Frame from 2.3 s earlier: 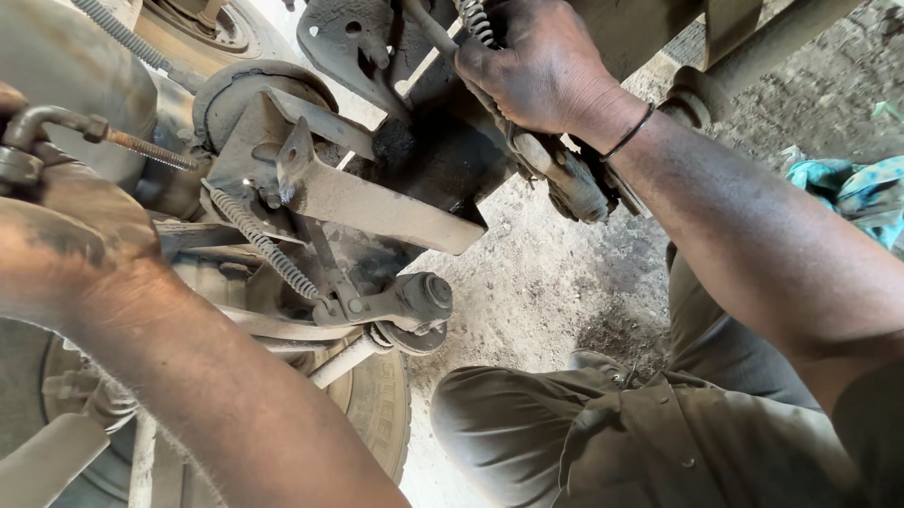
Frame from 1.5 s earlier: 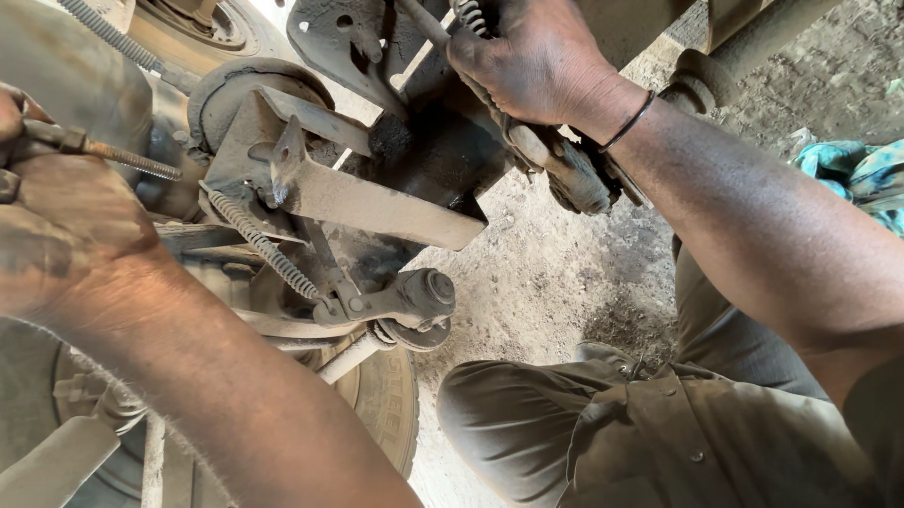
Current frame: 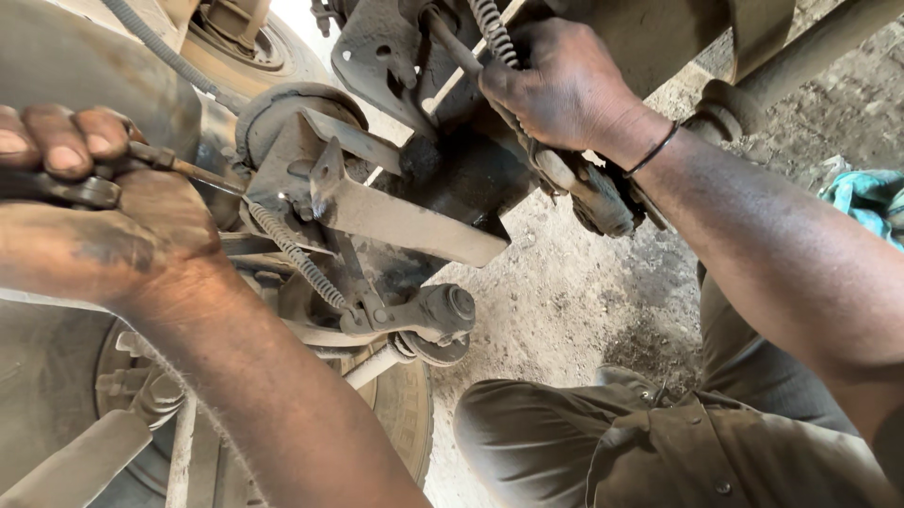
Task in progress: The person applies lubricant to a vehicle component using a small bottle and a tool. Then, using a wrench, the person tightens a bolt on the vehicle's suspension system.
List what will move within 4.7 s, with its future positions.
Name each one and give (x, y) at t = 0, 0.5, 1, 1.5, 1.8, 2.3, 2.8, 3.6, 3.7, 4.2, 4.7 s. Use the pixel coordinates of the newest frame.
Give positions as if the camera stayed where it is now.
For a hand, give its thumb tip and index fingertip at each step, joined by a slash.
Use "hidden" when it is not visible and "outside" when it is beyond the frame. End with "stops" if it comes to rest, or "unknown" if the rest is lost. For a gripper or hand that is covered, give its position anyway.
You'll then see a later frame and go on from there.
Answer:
metal linkage rod with threaded ball-joint end: (99, 181) (92, 185) (87, 184) (75, 187) (117, 156) (122, 158) (126, 160) (124, 157) (124, 157) (129, 156) (147, 161)
left hand: outside/(31, 168) outside outside outside/(19, 168) outside/(45, 169) outside/(58, 175) outside/(50, 181) outside/(36, 172) outside/(39, 173) outside/(47, 174) outside/(63, 175)
right hand: (492, 73)/(519, 104) (487, 75)/(519, 99) (489, 74)/(517, 101) (492, 72)/(515, 95) (499, 76)/(482, 65) (494, 74)/(470, 58) (488, 74)/(510, 92) (492, 77)/(505, 86) (487, 72)/(494, 79) (504, 82)/(484, 68) (509, 88)/(470, 62)

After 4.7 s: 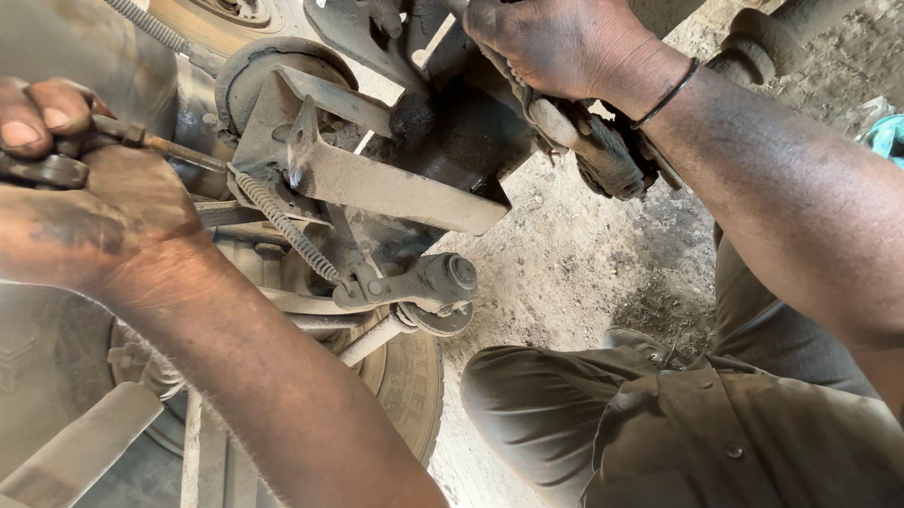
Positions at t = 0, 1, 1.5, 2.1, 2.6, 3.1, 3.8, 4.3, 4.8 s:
metal linkage rod with threaded ball-joint end: (110, 130) (123, 129) (120, 129) (117, 129) (107, 128) (107, 126) (57, 119) (65, 121) (67, 142)
left hand: outside/(18, 148) outside/(50, 159) outside/(49, 155) outside/(48, 156) outside/(37, 156) outside/(33, 152) outside/(13, 147) outside/(3, 134) outside
right hand: (505, 28)/outside (490, 30)/(469, 17) (484, 27)/(472, 17) (485, 36)/(473, 22) (495, 33)/(470, 10) (497, 26)/(457, 1) (489, 18)/(475, 8) (486, 17)/(470, 9) (489, 12)/(512, 19)

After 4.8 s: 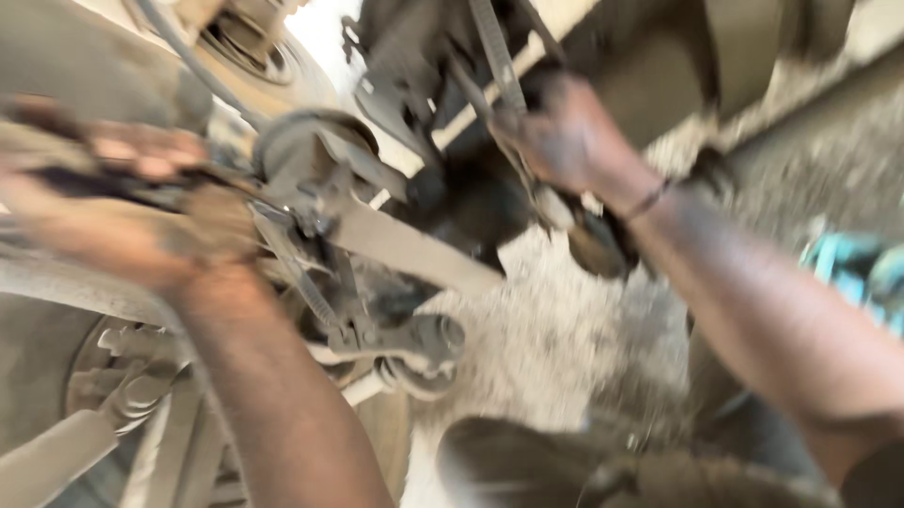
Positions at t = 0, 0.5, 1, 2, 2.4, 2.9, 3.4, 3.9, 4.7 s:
metal linkage rod with threaded ball-joint end: (120, 172) (86, 118) (12, 99) (159, 134) (128, 113) (19, 79) (7, 94) (23, 98) (38, 103)
left hand: outside/(68, 119) outside/(84, 82) outside (96, 140)/(165, 118) (65, 119)/(142, 97) outside/(31, 63) outside outside outside/(25, 92)

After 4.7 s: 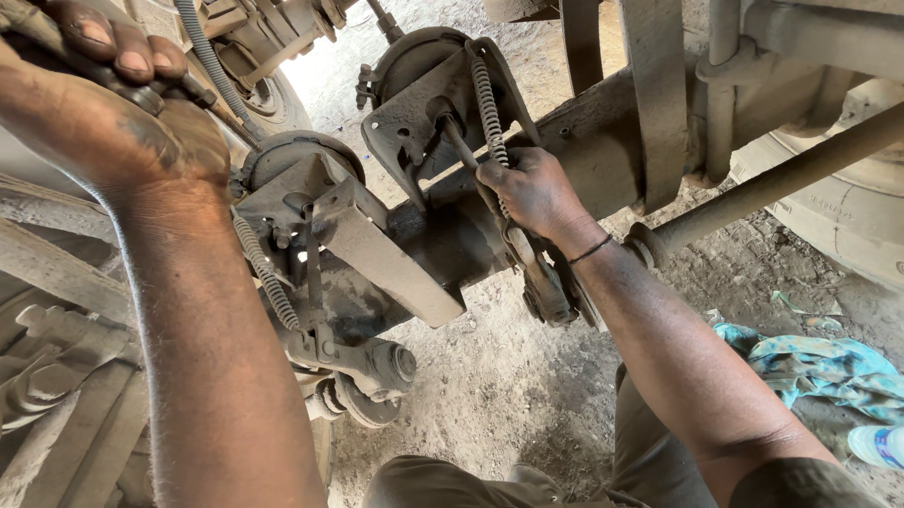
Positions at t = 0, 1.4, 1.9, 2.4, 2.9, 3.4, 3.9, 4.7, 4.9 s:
metal linkage rod with threaded ball-joint end: (102, 76) (148, 91) (134, 90) (211, 128) (254, 168) (240, 169) (237, 173) (234, 176) (232, 181)
left hand: outside/(95, 65) (51, 60)/(146, 61) (18, 73)/(123, 61) (161, 120)/(219, 118) (235, 164)/(281, 175) (310, 172)/(286, 174) (318, 195)/(288, 184) (320, 200)/(293, 192) (317, 200)/(287, 194)
right hand: (483, 168)/(495, 187) (483, 167)/(490, 182) (482, 166)/(489, 183) (484, 165)/(491, 182) (484, 166)/(493, 188) (484, 166)/(494, 185) (518, 199)/(518, 191) (361, 233)/(352, 235) (351, 231)/(344, 230)

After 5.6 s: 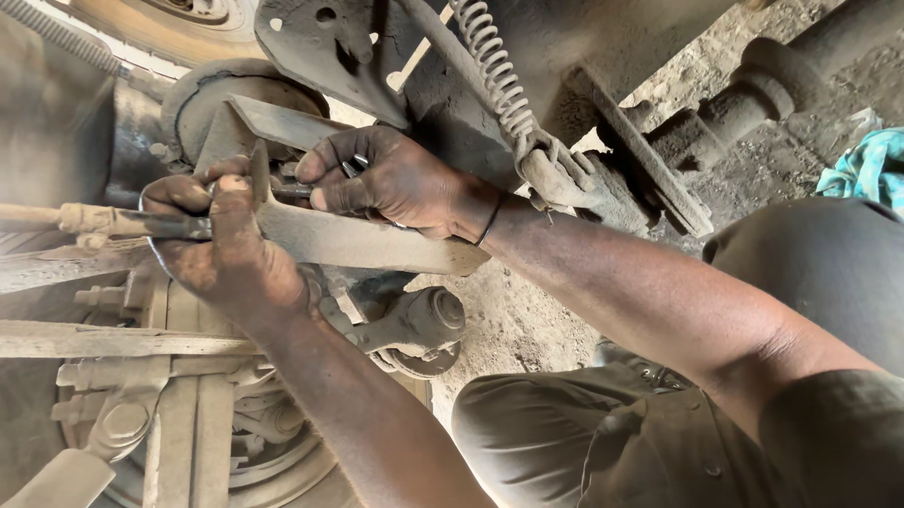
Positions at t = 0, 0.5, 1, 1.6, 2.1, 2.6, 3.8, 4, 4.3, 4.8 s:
metal linkage rod with threaded ball-joint end: (102, 222) (100, 222) (102, 220) (100, 220) (111, 212) (93, 197) (95, 198) (106, 198) (130, 193) (147, 184)
small steel wrench: (356, 172) (349, 209) (341, 201) (350, 203) (358, 206) hidden hidden hidden hidden hidden
left hand: (238, 190)/(188, 197) (239, 192)/(194, 197) (240, 193)/(196, 195) (240, 190)/(199, 197) (239, 180)/(203, 187) (160, 155)/(208, 179) (246, 172)/(224, 187) (251, 175)/(231, 181) (259, 175)/(245, 175) (261, 169)/(265, 165)
right hand: (318, 199)/(313, 185) (308, 179)/(318, 210) (310, 167)/(313, 202) (314, 168)/(299, 174) (313, 182)/(309, 182) (308, 175)/(313, 184) (310, 178)/(308, 179) (309, 165)/(297, 175) (323, 162)/(308, 176) (336, 156)/(324, 170)

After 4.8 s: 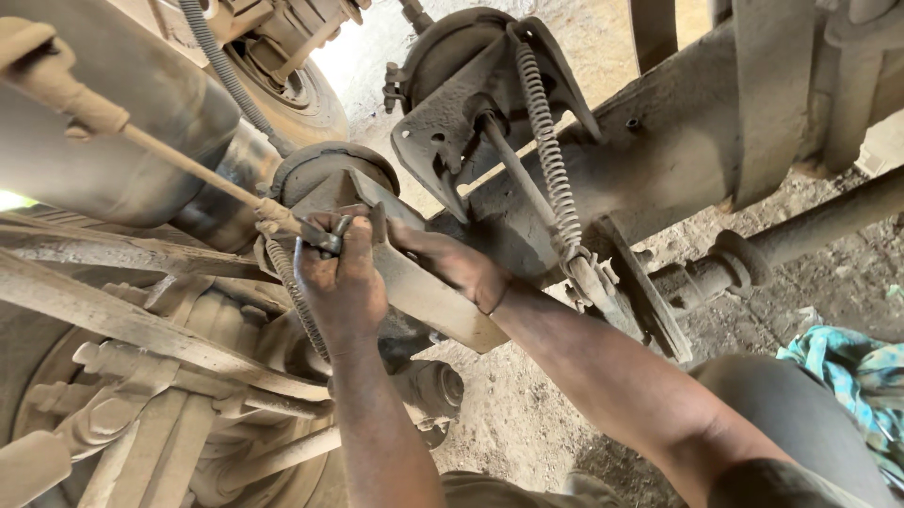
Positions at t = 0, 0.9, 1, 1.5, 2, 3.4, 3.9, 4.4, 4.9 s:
metal linkage rod with threaded ball-joint end: (274, 214) (274, 205) (275, 205) (280, 203) (278, 203) (276, 202) (278, 201) (282, 199) (285, 196)

